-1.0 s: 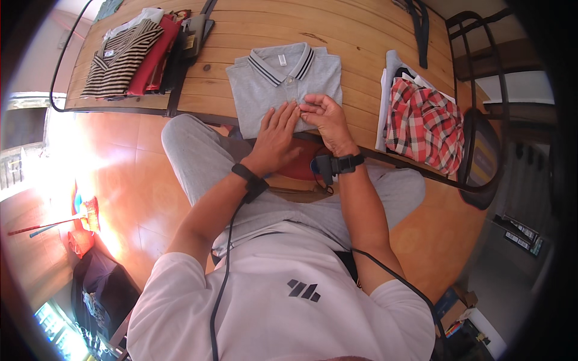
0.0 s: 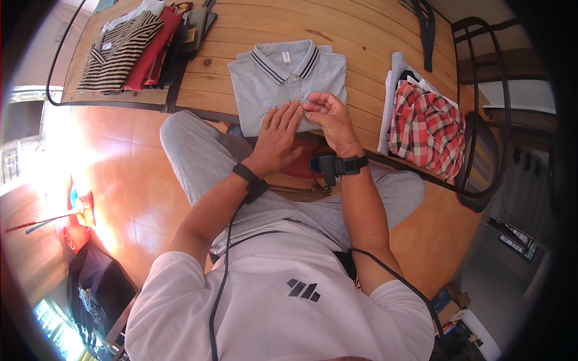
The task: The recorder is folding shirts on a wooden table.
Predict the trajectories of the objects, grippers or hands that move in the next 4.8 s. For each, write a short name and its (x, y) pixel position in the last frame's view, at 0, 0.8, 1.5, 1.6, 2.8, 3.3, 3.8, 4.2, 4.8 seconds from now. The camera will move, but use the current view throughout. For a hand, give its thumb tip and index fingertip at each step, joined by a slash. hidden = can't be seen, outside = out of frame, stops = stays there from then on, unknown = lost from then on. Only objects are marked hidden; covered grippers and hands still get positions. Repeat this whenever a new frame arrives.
right hand: (308, 114)/(310, 97) (307, 114)/(309, 96) (307, 113)/(309, 97) (307, 113)/(309, 97) (307, 110)/(310, 98) (309, 109)/(311, 98) (310, 108)/(311, 98) (311, 104)/(311, 98) (378, 271)/(377, 244)

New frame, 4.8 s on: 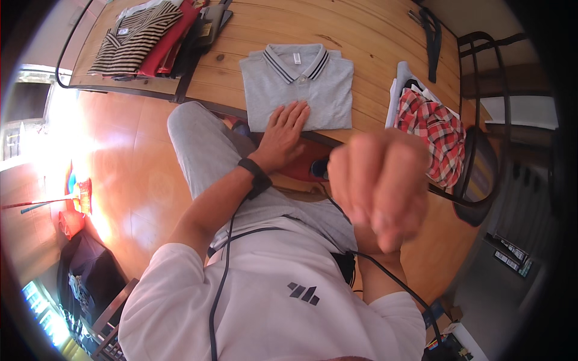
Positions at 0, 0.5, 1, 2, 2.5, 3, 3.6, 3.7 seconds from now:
gray polo shirt with striped collar: (298, 88) (298, 88) (298, 88) (294, 90) (296, 89) (417, 122) (421, 135) (420, 135)
right hand: (381, 252)/(381, 223) (417, 338)/(418, 338) (428, 331)/(432, 327) (332, 88)/(341, 93) (332, 82)/(331, 80) (457, 128)/(454, 116) (444, 159)/(447, 159) (443, 160)/(446, 160)

